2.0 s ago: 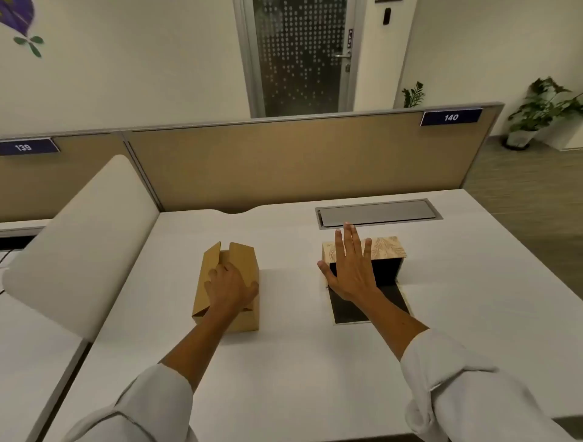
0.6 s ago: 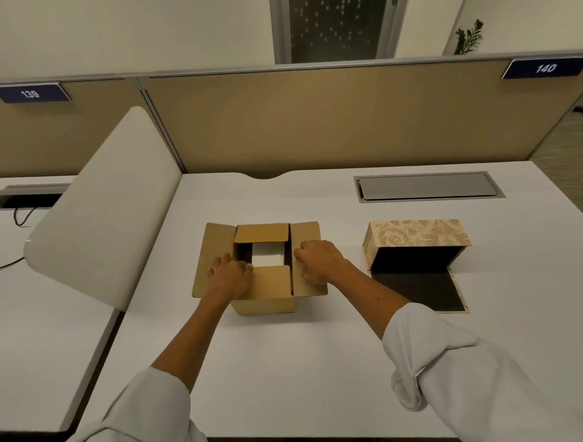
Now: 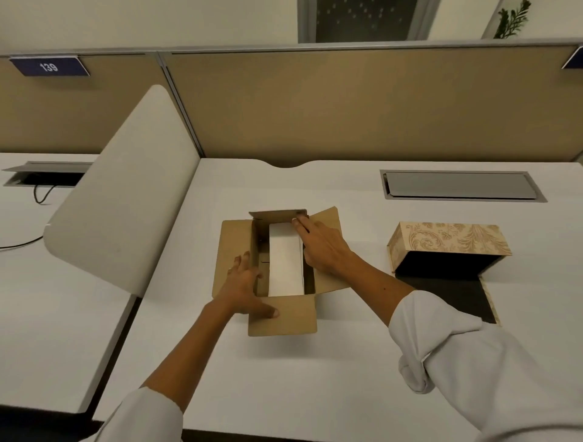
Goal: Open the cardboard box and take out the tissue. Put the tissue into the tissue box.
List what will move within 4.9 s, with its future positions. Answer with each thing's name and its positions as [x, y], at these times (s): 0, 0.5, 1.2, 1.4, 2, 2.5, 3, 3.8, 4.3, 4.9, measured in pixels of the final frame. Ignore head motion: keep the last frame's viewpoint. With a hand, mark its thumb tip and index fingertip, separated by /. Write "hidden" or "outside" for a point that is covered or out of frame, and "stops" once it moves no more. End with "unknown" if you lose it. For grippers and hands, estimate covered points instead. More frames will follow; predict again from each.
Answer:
brown cardboard box: [281, 269] [287, 263] [285, 261] [285, 262] [285, 260] [284, 260] [280, 256] stops
stack of white tissues: [286, 260] [286, 260] [284, 258] [283, 259] [273, 254] [284, 234] [324, 245] [449, 268] [454, 322] [441, 336]
left hand: [280, 310]/[263, 278] [280, 304]/[260, 301] [280, 304]/[259, 300] [280, 303]/[259, 300] [280, 304]/[260, 295] [278, 290]/[252, 244] [305, 228]/[316, 234] [412, 254]/[421, 256] [416, 335]/[379, 275] [421, 365]/[427, 312]
right hand: [311, 243]/[297, 216] [304, 228]/[300, 213] [276, 259]/[296, 257] [275, 258]/[292, 258] [261, 253]/[281, 251] [273, 224]/[290, 223] [313, 230]/[321, 231] [432, 290]/[425, 269] [459, 347]/[440, 306] [441, 363]/[434, 310]

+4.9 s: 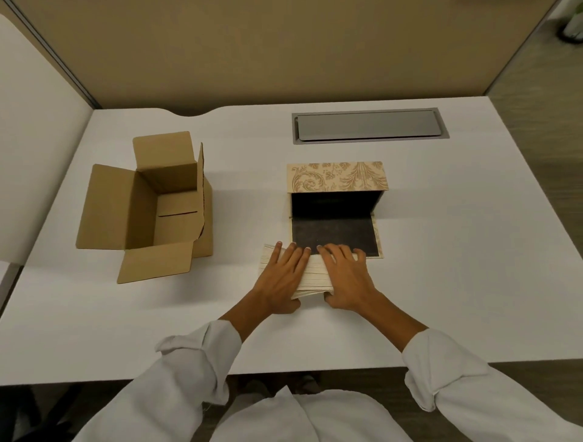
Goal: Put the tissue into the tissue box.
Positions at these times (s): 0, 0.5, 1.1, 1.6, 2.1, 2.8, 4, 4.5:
stack of white tissues: [310, 272] [311, 275] [310, 274] [310, 273] [313, 270] [340, 225] [337, 229] [337, 230]
left hand: [302, 301]/[309, 252] [286, 296]/[286, 258] [286, 292]/[268, 257] [285, 286]/[272, 257] [275, 285]/[272, 258] [303, 226]/[299, 233] [303, 222]/[292, 230] [303, 226]/[292, 232]
right hand: [320, 296]/[318, 250] [331, 293]/[333, 256] [333, 286]/[350, 250] [333, 287]/[345, 252] [348, 286]/[349, 254] [378, 222]/[373, 225] [371, 226]/[376, 231] [370, 228]/[376, 230]

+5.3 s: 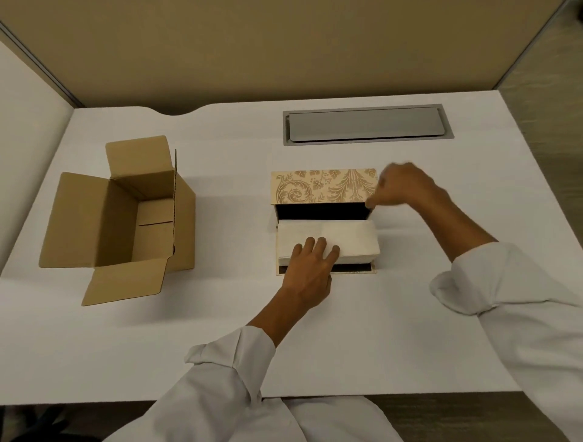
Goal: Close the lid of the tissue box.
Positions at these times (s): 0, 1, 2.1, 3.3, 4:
stack of white tissues: [327, 241] [327, 246] [325, 257] [325, 241] [325, 241]
beige floral tissue box: [324, 210] [327, 222] [325, 231] [328, 243] [328, 244]
left hand: [330, 270]/[335, 245] [327, 291]/[328, 249] [326, 291]/[318, 273] [327, 297]/[321, 263] [324, 299]/[321, 259]
right hand: [366, 207]/[383, 194] [295, 201]/[317, 201] [283, 194]/[314, 229] [281, 220]/[310, 240] [344, 233]/[349, 225]

